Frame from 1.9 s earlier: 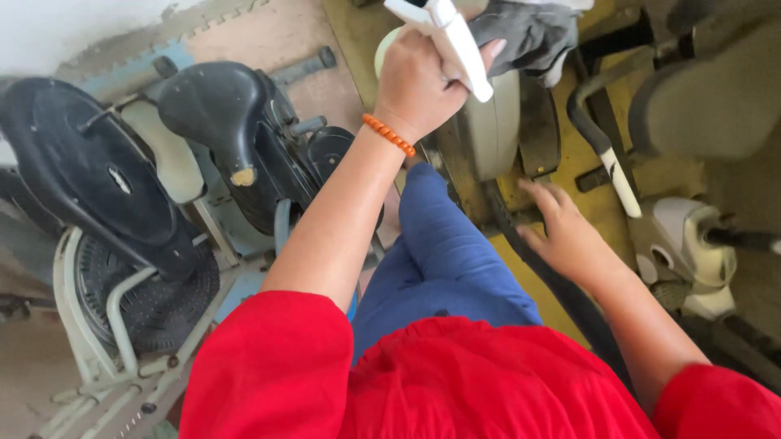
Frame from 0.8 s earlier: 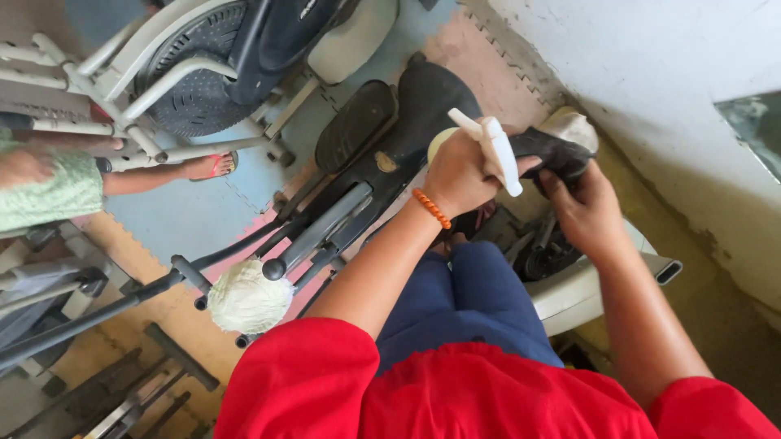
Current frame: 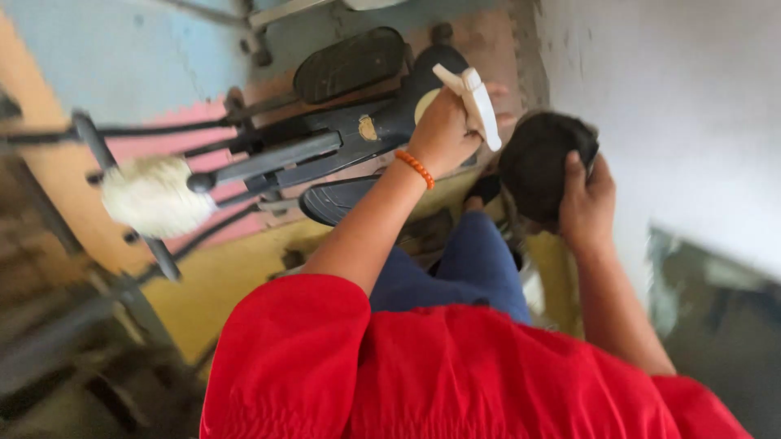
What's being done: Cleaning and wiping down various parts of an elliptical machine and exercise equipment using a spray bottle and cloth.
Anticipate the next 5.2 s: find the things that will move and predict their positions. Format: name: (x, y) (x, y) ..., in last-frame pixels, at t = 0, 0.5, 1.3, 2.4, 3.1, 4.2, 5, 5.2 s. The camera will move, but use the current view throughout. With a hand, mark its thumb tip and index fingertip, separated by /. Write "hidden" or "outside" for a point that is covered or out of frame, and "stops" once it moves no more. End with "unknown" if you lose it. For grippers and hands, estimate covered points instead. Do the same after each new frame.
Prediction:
white trigger spray bottle: (466, 102) (358, 214) (256, 257) (247, 322) (305, 285) (423, 351) (433, 307) (419, 290)
dark gray round cloth: (547, 165) (457, 134) (427, 116) (172, 198) (155, 236) hidden hidden hidden
pale green round cloth: (156, 198) (156, 198) (156, 198) (177, 313) (249, 256) (399, 127) (419, 140) (464, 57)
left hand: (493, 133)/(507, 112) (388, 187)/(364, 179) (262, 227)/(243, 224) (249, 300)/(235, 298) (313, 259)/(299, 254) (404, 325)/(384, 342) (422, 275)/(398, 287) (410, 257)/(384, 268)
right hand: (577, 166)/(575, 157) (475, 128)/(479, 131) (431, 101)/(432, 99) (176, 184)/(174, 180) (282, 225)/(286, 210) (401, 121)/(388, 86) (473, 110)/(441, 141) (496, 23)/(477, 27)

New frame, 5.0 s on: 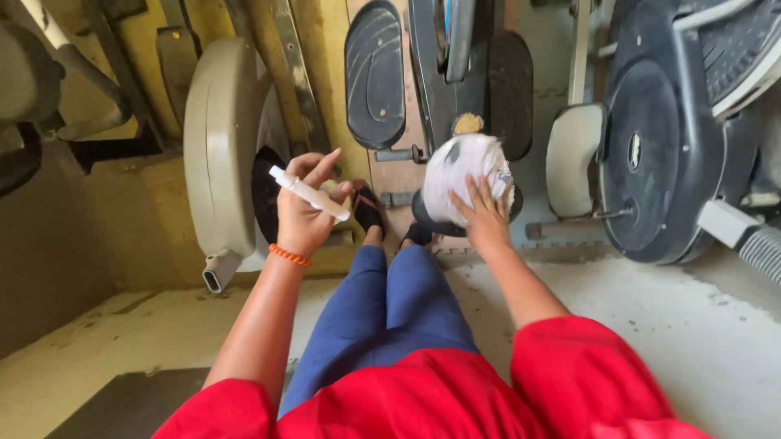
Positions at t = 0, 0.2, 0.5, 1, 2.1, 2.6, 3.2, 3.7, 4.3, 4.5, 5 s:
white trigger spray bottle: (311, 195) (337, 181) (335, 180) (310, 206) (446, 171) (439, 169) (373, 176) (251, 189) (94, 212) (76, 212) (74, 206)
pale green round cloth: (467, 178) (527, 226) (475, 130) (552, 223) (520, 178) (493, 197) (505, 208) (412, 186) (233, 169) (153, 165) (85, 223)
left hand: (354, 185)/(338, 151) (380, 174)/(369, 139) (379, 172)/(364, 136) (350, 199)/(337, 168) (496, 187)/(500, 143) (489, 184)/(493, 141) (424, 185)/(418, 140) (301, 194)/(285, 149) (135, 199)/(96, 163) (120, 201)/(65, 157) (131, 207)/(88, 161)
right hand: (476, 228)/(454, 195) (542, 253)/(543, 237) (483, 183)/(470, 157) (575, 234)/(573, 209) (506, 188)/(514, 189) (493, 231)/(471, 206) (518, 244)/(497, 225) (456, 159)/(467, 164) (243, 160)/(283, 140) (168, 168)/(227, 132) (142, 166)/(179, 157)

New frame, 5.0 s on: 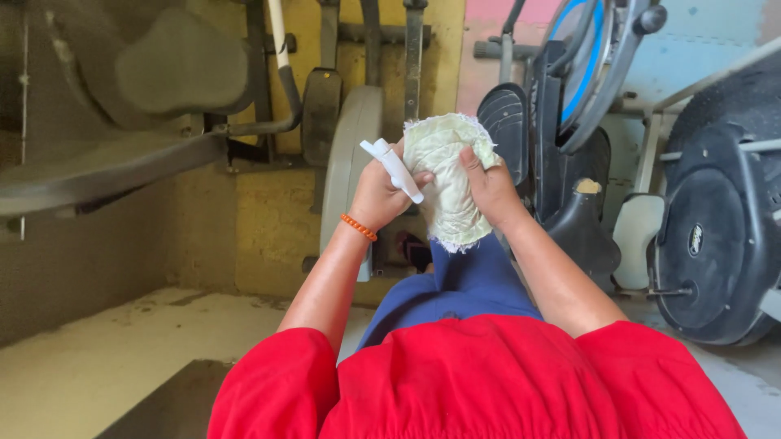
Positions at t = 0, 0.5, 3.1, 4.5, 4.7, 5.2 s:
white trigger spray bottle: (392, 169) (418, 99) outside outside outside outside
pale green round cloth: (449, 177) (484, 104) outside outside outside outside
left hand: (439, 179)/(420, 140) (464, 102)/(437, 101) outside outside outside outside
right hand: (463, 151)/(457, 154) (510, 84)/(507, 80) unknown

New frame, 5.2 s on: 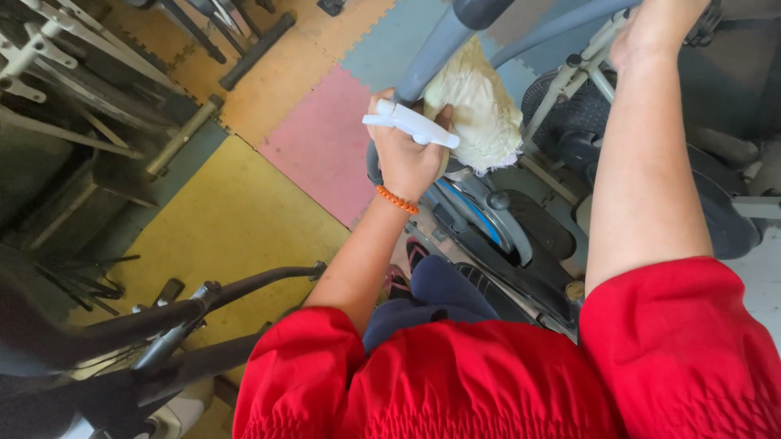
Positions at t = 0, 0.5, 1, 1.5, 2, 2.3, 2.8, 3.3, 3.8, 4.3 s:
white trigger spray bottle: (410, 124) (402, 156) (270, 162) (230, 109) (248, 89) (266, 68) outside outside (419, 0) (401, 46)
pale green round cloth: (476, 110) (447, 151) (341, 133) (240, 64) (267, 53) (290, 38) outside outside (448, 33) (405, 66)
gray elliptical handlebar: (445, 39) (424, 231) stops
gray elliptical handlebar: (567, 24) outside stops
left hand: (455, 111)/(435, 121) (448, 162)/(436, 130) (317, 159)/(275, 99) (265, 92)/(244, 69) (274, 68)/(267, 68) (287, 44)/(278, 55) outside outside (409, 30)/(448, 5) (385, 65)/(411, 68)
right hand: outside (477, 131)/(480, 114) (334, 167)/(325, 150) (275, 95)/(241, 59) (290, 112)/(263, 50) (298, 107)/(299, 47) (339, 88)/(365, 44) (397, 60)/(441, 28) (414, 49)/(452, 58) (373, 88)/(422, 112)

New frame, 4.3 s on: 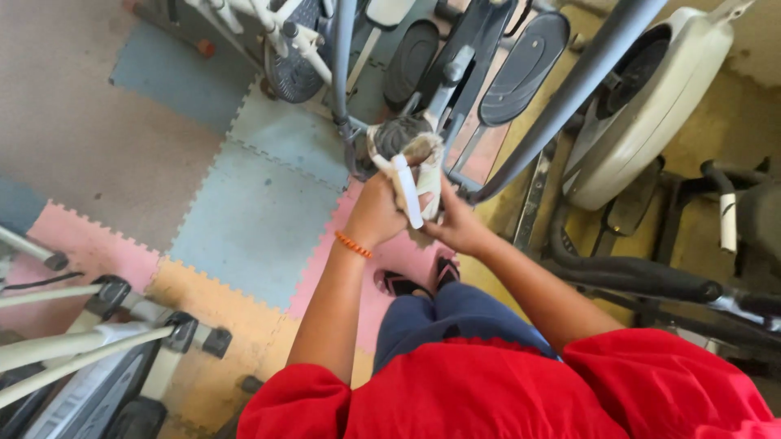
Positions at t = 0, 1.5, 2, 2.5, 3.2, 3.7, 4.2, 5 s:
white trigger spray bottle: (402, 189) (407, 225) (407, 302) (307, 315) (219, 437) outside outside (399, 374)
dark gray round cloth: (398, 137) (416, 272) (399, 343) (284, 336) (210, 413) outside stops
pale green round cloth: (426, 177) (445, 242) (435, 341) (303, 353) outside outside outside (391, 416)
left hand: (433, 199)/(422, 171) (407, 258)/(433, 228) (387, 328)/(430, 324) (286, 335)/(301, 339) outside outside outside (385, 408)/(409, 407)
right hand: (418, 223)/(433, 162) (414, 267)/(413, 267) (380, 345)/(384, 342) (258, 332)/(283, 335) (200, 416)/(214, 421) outside outside (393, 424)/(385, 404)

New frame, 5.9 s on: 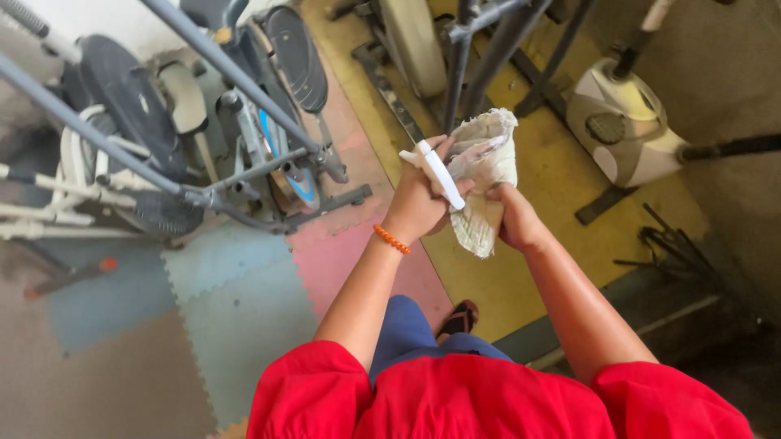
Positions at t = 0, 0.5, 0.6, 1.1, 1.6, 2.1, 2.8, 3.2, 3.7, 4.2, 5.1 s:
white trigger spray bottle: (433, 172) (422, 125) (429, 115) (603, 2) outside (711, 21) (550, 132) (508, 165) (470, 185) (511, 181) (483, 268)
pale green round cloth: (483, 177) (478, 124) (489, 111) outside outside outside (588, 115) (536, 152) (491, 175) (542, 174) (530, 295)
white round cloth: hidden hidden hidden hidden (533, 165) (533, 165) (533, 165) (533, 165) (517, 176) (544, 207) (513, 385)
left hand: (476, 191)/(455, 142) (469, 131)/(436, 88) (475, 124)/(441, 79) (619, 13)/outside outside (735, 28)/outside (579, 134)/(564, 127) (528, 163)/(518, 163) (485, 185)/(480, 180) (529, 185)/(525, 177) (503, 292)/(507, 284)
right hand: (489, 191)/(468, 189) (485, 137)/(472, 139) (488, 119)/(480, 120) outside outside (719, 14)/outside (587, 201)/(583, 196) (520, 237)/(518, 231) (487, 220)/(490, 212) (523, 237)/(533, 238) (482, 373)/(479, 376)

